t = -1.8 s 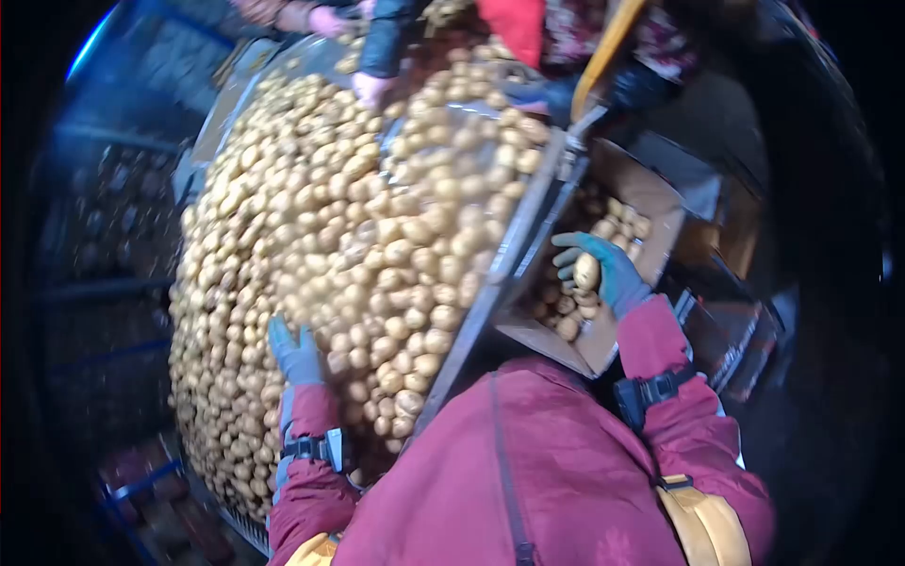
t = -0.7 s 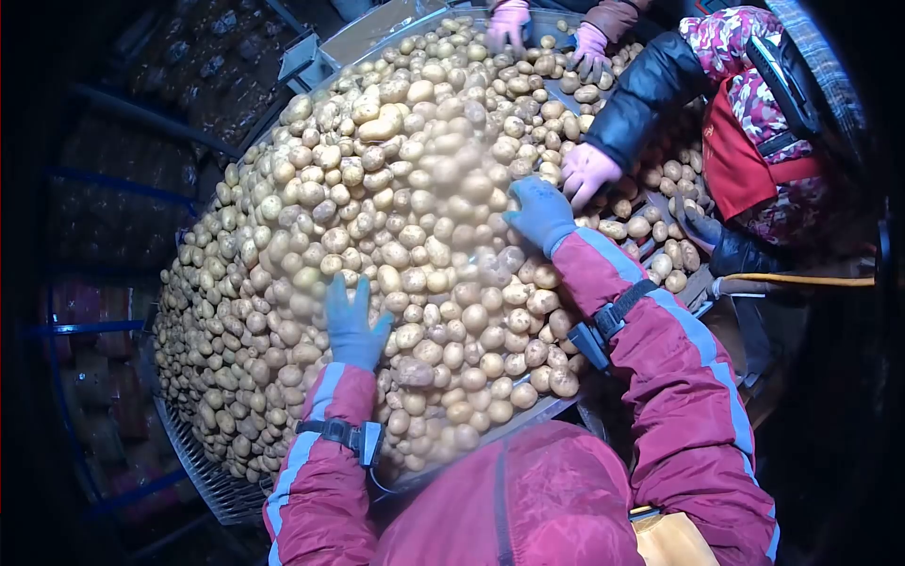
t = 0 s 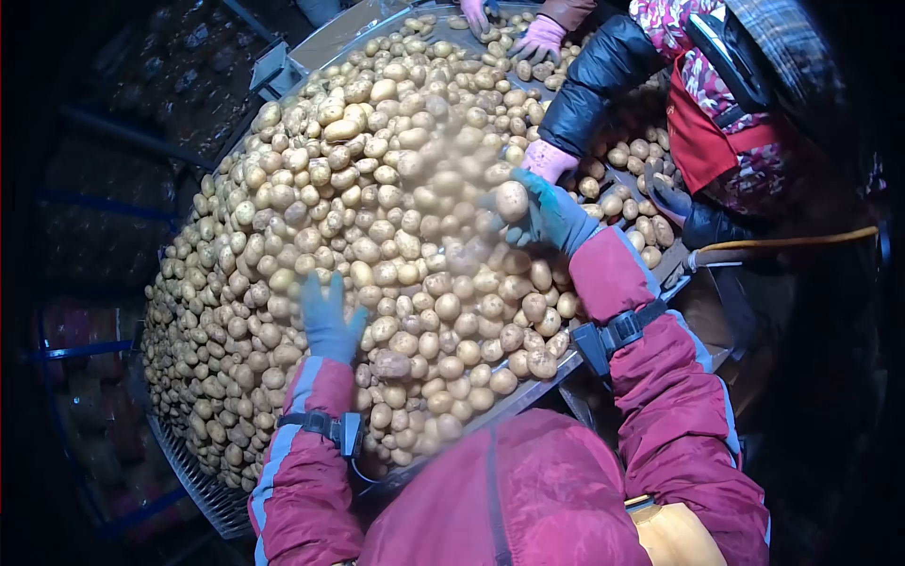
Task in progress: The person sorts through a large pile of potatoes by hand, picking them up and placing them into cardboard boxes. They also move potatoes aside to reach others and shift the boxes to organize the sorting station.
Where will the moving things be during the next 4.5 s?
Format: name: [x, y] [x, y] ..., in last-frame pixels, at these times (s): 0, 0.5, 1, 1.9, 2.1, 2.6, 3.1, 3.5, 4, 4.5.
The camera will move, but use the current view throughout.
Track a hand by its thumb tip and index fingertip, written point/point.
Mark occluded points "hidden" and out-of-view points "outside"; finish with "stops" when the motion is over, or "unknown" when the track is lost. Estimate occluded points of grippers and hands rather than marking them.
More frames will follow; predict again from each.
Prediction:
round tan potato: [512, 201] [607, 331] hidden hidden hidden hidden hidden hidden hidden hidden
pale yellow potato: hidden hidden hidden hidden hidden [593, 315] [715, 380] hidden hidden hidden
left hand: [363, 310]/[340, 273] [363, 311]/[340, 277] [358, 301]/[339, 271] [361, 304]/[339, 268] [361, 304]/[339, 268] [358, 303]/[341, 266] [351, 303]/[336, 262] [361, 290]/[344, 261] [424, 227]/[400, 194] [472, 141]/[426, 120]
right hand: [513, 164]/[485, 196] [588, 330]/[578, 324] [544, 379]/[543, 350] [547, 307]/[549, 278] [537, 305]/[546, 268] [610, 308]/[586, 301] [723, 382]/[710, 370] [687, 351]/[669, 340] [612, 266]/[619, 240] [595, 270]/[608, 245]

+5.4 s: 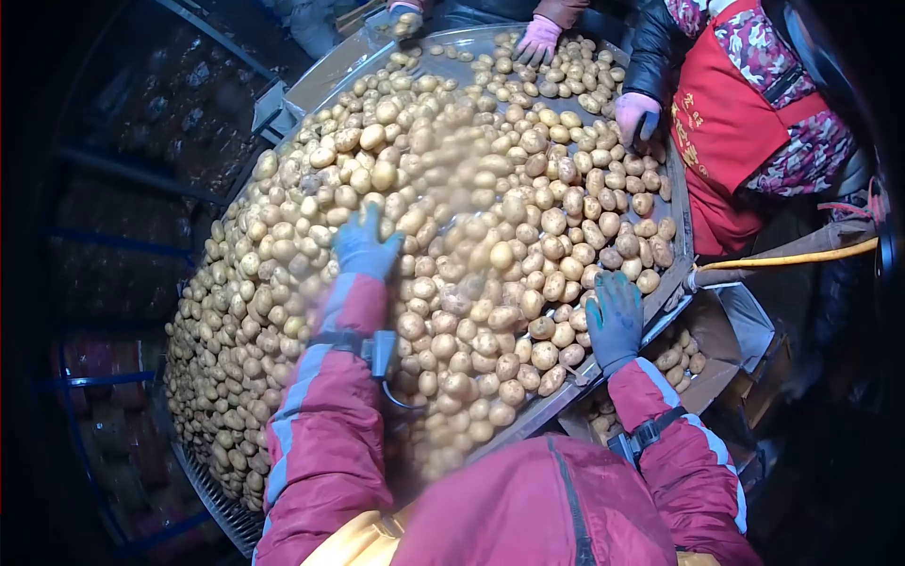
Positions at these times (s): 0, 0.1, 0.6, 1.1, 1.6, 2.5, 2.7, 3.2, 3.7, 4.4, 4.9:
greenish yellow potato: hidden hidden hidden [427, 185] [473, 273] [674, 456] [667, 466] [685, 450] hidden hidden hidden
left hand: [400, 235]/[371, 204] [413, 234]/[384, 200] [412, 197]/[396, 181] [433, 196]/[416, 169] [479, 296]/[475, 248] [621, 420]/[633, 386] [582, 372]/[596, 334] [554, 378]/[560, 338] [550, 375]/[555, 335] [482, 285]/[470, 249] [556, 227]/[543, 217]
right hand: [592, 304]/[601, 279] [592, 304]/[601, 279] [592, 302]/[600, 277] [591, 304]/[600, 279] [593, 305]/[603, 283] [681, 453]/[665, 446] [680, 461]/[659, 459] [689, 453]/[680, 443] [727, 418]/[711, 403] [609, 304]/[620, 277] [611, 302]/[619, 273]

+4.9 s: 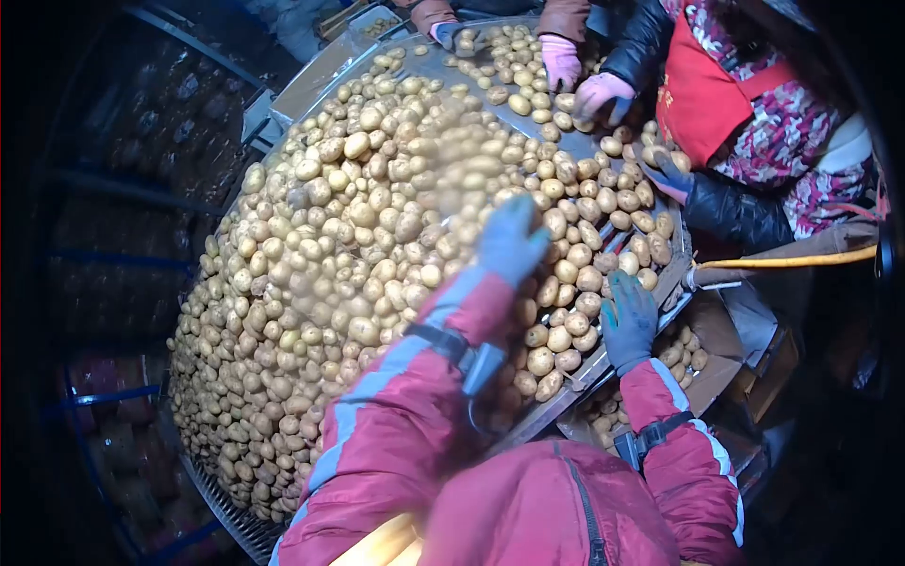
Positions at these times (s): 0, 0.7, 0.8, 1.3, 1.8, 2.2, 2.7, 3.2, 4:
left hand: [546, 232]/[533, 222] [451, 227]/[432, 207] [466, 244]/[445, 212] [382, 259]/[369, 244] [420, 250]/[418, 244] [348, 281]/[351, 273] [347, 285]/[353, 276] [385, 322]/[361, 306] [391, 332]/[383, 298]
right hand: [606, 305]/[614, 275] [605, 305]/[613, 273] [607, 307]/[615, 276] [607, 306]/[612, 274] [606, 305]/[613, 277] [606, 305]/[613, 274] [606, 306]/[613, 275] [606, 306]/[612, 277] [615, 315]/[622, 292]

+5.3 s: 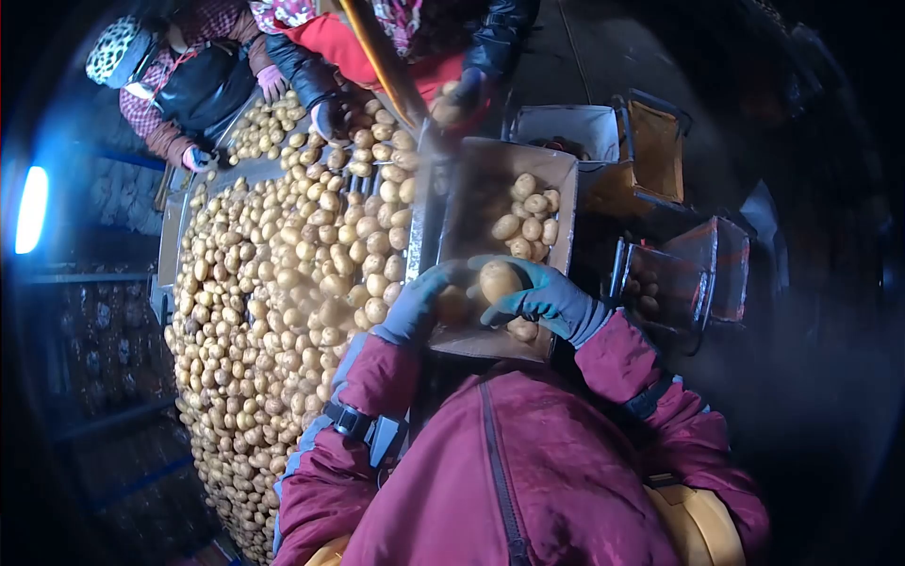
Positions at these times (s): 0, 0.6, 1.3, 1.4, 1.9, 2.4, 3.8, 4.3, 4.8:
large yellow potato: [499, 282] [487, 298] hidden hidden hidden hidden hidden hidden hidden
left hand: [448, 267]/[467, 263] [464, 271]/[479, 279] [275, 368]/[271, 364] [272, 383]/[265, 381] [247, 317]/[231, 312] [239, 315]/[236, 303] [292, 361]/[270, 351] [256, 329]/[255, 331] [235, 342]/[236, 328]
right hand: [499, 311]/[477, 267] [491, 325]/[478, 278] [436, 257]/[426, 243] [401, 257]/[392, 246] [366, 249]/[363, 230] [363, 247]/[362, 231] [345, 270]/[341, 261] [352, 261]/[339, 246] [352, 262]/[340, 246]

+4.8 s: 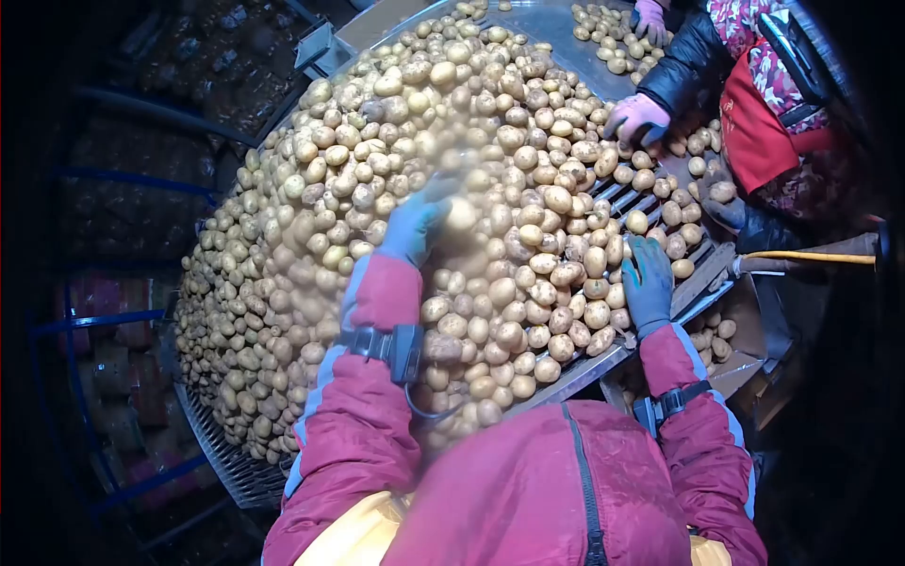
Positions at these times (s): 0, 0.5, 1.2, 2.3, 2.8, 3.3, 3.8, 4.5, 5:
round pale potato: [457, 215] [422, 272] hidden hidden hidden hidden hidden hidden hidden
large round pale potato: hidden hidden hidden [307, 225] [375, 234] [576, 292] [704, 390] hidden hidden
left hand: [450, 199]/[458, 182] [410, 263]/[407, 236] [345, 198]/[338, 200] [324, 230]/[291, 226] [389, 241]/[378, 219] [588, 315]/[583, 264] [574, 327]/[574, 282] [570, 331]/[568, 290] [538, 322]/[533, 289]
right hand: [628, 263]/[634, 241] [647, 279]/[655, 258] [640, 278]/[649, 254] [639, 277]/[649, 255] [638, 279]/[650, 253] [629, 333]/[630, 302] [729, 368]/[697, 366] [747, 453]/[752, 442] [642, 361]/[624, 351]

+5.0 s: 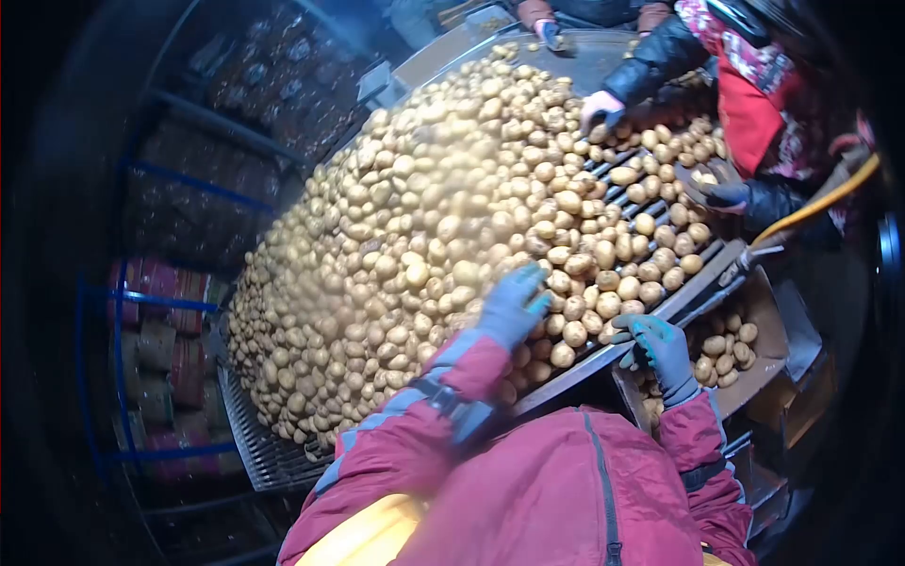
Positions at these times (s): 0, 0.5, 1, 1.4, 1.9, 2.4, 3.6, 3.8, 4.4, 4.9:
small brownish potato: hidden hidden hidden hidden hidden hidden [714, 527] outside hidden hidden
left hand: [547, 298]/[543, 270] [372, 253]/[366, 242] [371, 243]/[367, 243] [373, 241]/[368, 241] [377, 250]/[369, 245] [372, 244]/[366, 238] [657, 485]/[676, 479] [650, 472]/[662, 464] [576, 405]/[583, 393] [420, 271]/[412, 255]
right hand: [638, 329]/[622, 322] [571, 318]/[560, 321] [554, 325]/[545, 327] [541, 339]/[534, 341] [565, 380]/[557, 375] [568, 383]/[558, 380] [739, 520]/[724, 504] unknown

